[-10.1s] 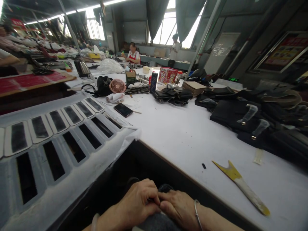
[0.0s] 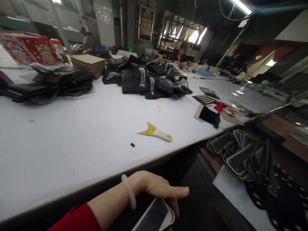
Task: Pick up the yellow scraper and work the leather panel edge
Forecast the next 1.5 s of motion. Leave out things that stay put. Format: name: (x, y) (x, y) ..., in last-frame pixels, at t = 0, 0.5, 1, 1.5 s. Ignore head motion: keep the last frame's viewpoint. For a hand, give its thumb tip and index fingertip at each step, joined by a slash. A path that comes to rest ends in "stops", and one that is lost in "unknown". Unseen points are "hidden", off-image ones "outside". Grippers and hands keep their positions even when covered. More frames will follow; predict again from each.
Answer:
yellow scraper with taped handle: (156, 132) (156, 132) (154, 130) (199, 222)
stack of white-edged black leather panels: (154, 218) (156, 212) (158, 206) (151, 222)

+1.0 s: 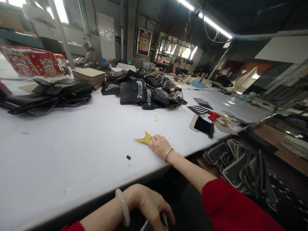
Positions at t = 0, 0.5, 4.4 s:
yellow scraper with taped handle: (151, 140) outside (148, 195)
stack of white-edged black leather panels: (153, 225) outside outside
left hand: outside/(173, 224) outside/(175, 216) (151, 208)/(153, 227)
right hand: (150, 145)/(151, 141) outside (145, 202)/(146, 210)

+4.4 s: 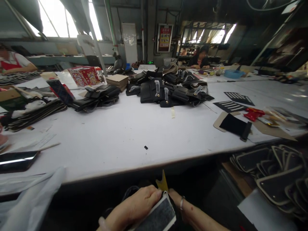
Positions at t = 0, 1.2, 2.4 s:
yellow scraper with taped handle: (164, 184) (174, 185) (179, 205)
stack of white-edged black leather panels: (157, 217) (162, 210) (155, 226)
left hand: (163, 189)/(164, 206) (164, 191)/(167, 192) (161, 191)/(166, 208)
right hand: (160, 188)/(161, 195) (158, 179)/(169, 178) (164, 187)/(174, 197)

